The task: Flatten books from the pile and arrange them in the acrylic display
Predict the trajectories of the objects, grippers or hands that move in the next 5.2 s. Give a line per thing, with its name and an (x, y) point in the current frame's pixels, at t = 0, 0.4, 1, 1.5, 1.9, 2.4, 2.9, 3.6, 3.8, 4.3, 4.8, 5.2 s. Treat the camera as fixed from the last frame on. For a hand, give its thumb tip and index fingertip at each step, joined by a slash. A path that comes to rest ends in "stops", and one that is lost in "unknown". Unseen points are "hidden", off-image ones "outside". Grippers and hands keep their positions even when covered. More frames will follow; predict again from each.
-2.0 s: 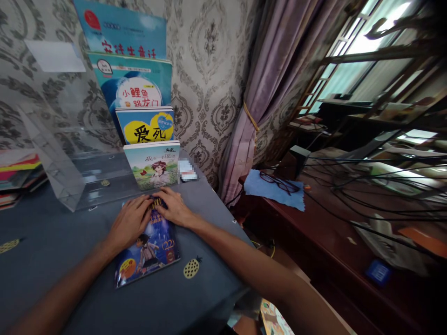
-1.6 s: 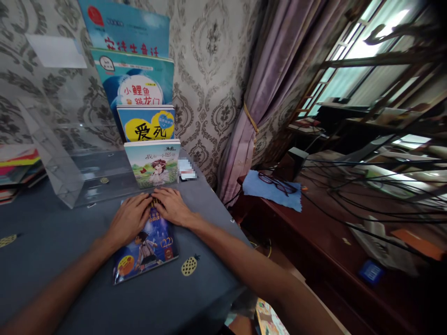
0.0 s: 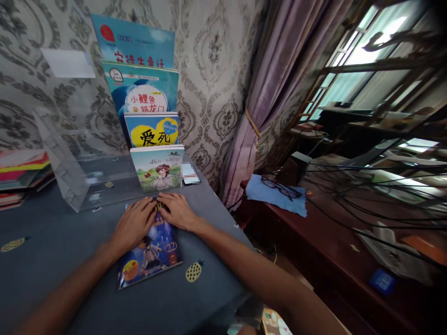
dark blue illustrated paperback book: (148, 240) (148, 240) (148, 240) (148, 240) (148, 240) (148, 240) (148, 240) (148, 241) (142, 245) (135, 253) (136, 248) (140, 242)
left hand: (155, 212)/(158, 204) (154, 211)/(158, 204) (154, 211)/(158, 204) (154, 211)/(158, 204) (152, 211)/(157, 206) (152, 211)/(157, 206) (153, 211)/(158, 206) (154, 212)/(158, 206) (155, 216)/(162, 209) (154, 216)/(160, 212) (150, 214)/(155, 209) (146, 211)/(148, 210)
right hand: (159, 208)/(157, 198) (165, 208)/(170, 195) (181, 201)/(179, 192) (181, 210)/(175, 204) (157, 208)/(151, 201) (157, 209)/(154, 200) (157, 209)/(154, 200) (157, 209)/(156, 200) (162, 213)/(163, 205) (169, 228)/(163, 218) (148, 297)/(148, 262) (171, 262)/(163, 249)

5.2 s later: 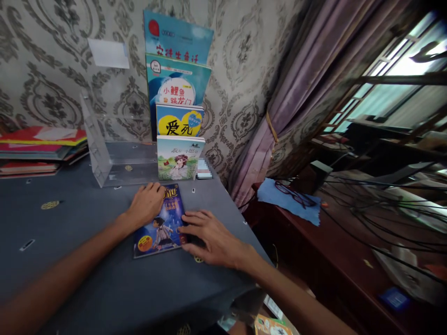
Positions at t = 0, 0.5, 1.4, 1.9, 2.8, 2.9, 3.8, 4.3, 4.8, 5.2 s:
dark blue illustrated paperback book: (158, 219) (161, 220) (161, 221) (158, 218) (153, 221) (154, 221) (147, 222) (147, 219) stops
right hand: (183, 242)/(175, 230) (173, 198)/(167, 191) (173, 199)/(166, 193) (183, 243)/(173, 233) (143, 260)/(144, 257) (156, 239)/(153, 239) (183, 201)/(176, 197) (183, 200)/(176, 197) (183, 200)/(177, 197) (186, 198)/(179, 195)

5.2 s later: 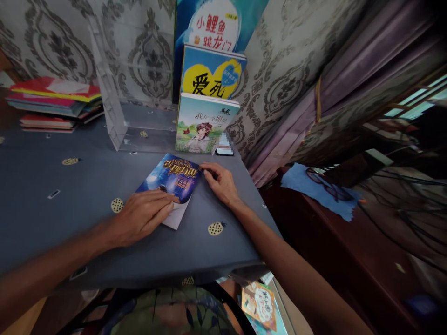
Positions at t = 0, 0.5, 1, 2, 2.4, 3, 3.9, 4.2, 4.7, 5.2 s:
dark blue illustrated paperback book: (167, 187) (167, 187) (166, 186) (164, 191) (166, 192) (163, 189) (158, 194) (160, 193) (167, 193) (167, 194)
left hand: (171, 206)/(181, 206) (171, 208)/(179, 209) (192, 212)/(182, 194) (178, 185)/(172, 193) (179, 190)/(171, 198) (186, 207)/(177, 199) (170, 187)/(169, 176) (170, 188)/(169, 176) (162, 180)/(157, 182) (164, 172)/(167, 168)
right hand: (205, 172)/(197, 168) (204, 173)/(197, 170) (203, 175)/(196, 169) (208, 165)/(199, 169) (210, 164)/(200, 168) (199, 176)/(192, 175) (176, 178)/(169, 172) (175, 204)/(176, 184) (198, 185)/(196, 180) (193, 184)/(192, 178)

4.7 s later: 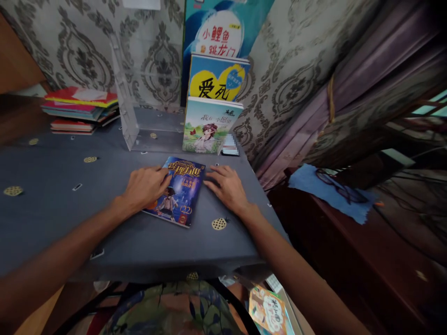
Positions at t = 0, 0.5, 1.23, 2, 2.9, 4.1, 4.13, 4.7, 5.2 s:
left hand: (170, 176)/(165, 178) (172, 169)/(175, 166) stops
right hand: (203, 183)/(202, 177) (198, 181)/(198, 175) (199, 178)/(196, 162) (192, 195)/(194, 172) unknown

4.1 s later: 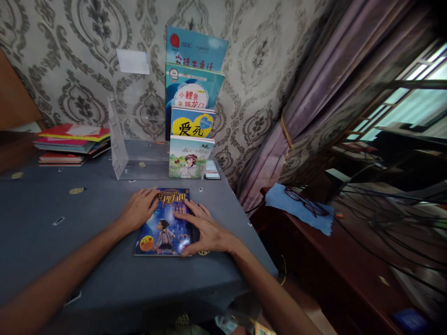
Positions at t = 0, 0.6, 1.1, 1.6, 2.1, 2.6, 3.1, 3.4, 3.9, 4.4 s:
left hand: (156, 198)/(160, 193) (156, 198)/(160, 192) (156, 198)/(160, 192) (156, 198)/(160, 192) (156, 198)/(160, 192) (157, 198)/(160, 191) (157, 199)/(161, 192) (158, 196)/(161, 190) (161, 195)/(161, 184) (166, 200)/(163, 186)

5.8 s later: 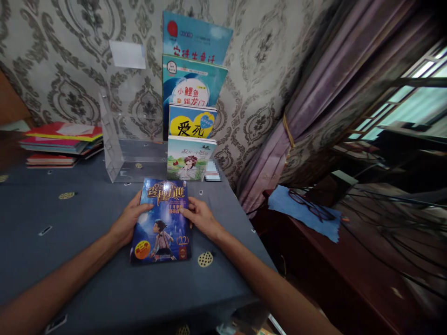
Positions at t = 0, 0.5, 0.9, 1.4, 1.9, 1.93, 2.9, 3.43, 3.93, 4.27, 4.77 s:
dark blue illustrated paperback book: (162, 221) (161, 220) (161, 221) (162, 219) (162, 218) (162, 218) (163, 222) (165, 216) (178, 191) (179, 193) (186, 176)
left hand: (157, 204)/(156, 188) (157, 204)/(156, 190) (158, 205)/(156, 192) (158, 204)/(154, 188) (158, 203)/(154, 190) (158, 203)/(154, 190) (176, 215)/(179, 199) (153, 199)/(151, 187) (166, 203)/(159, 181) (166, 207)/(155, 187) (170, 184)/(167, 173)
right hand: (175, 209)/(179, 206) (175, 209)/(178, 206) (175, 209)/(178, 206) (177, 209)/(179, 206) (176, 210)/(178, 204) (176, 209)/(178, 204) (176, 206)/(177, 205) (179, 204)/(177, 197) (200, 196)/(197, 184) (194, 201)/(197, 183) (197, 187)/(201, 171)

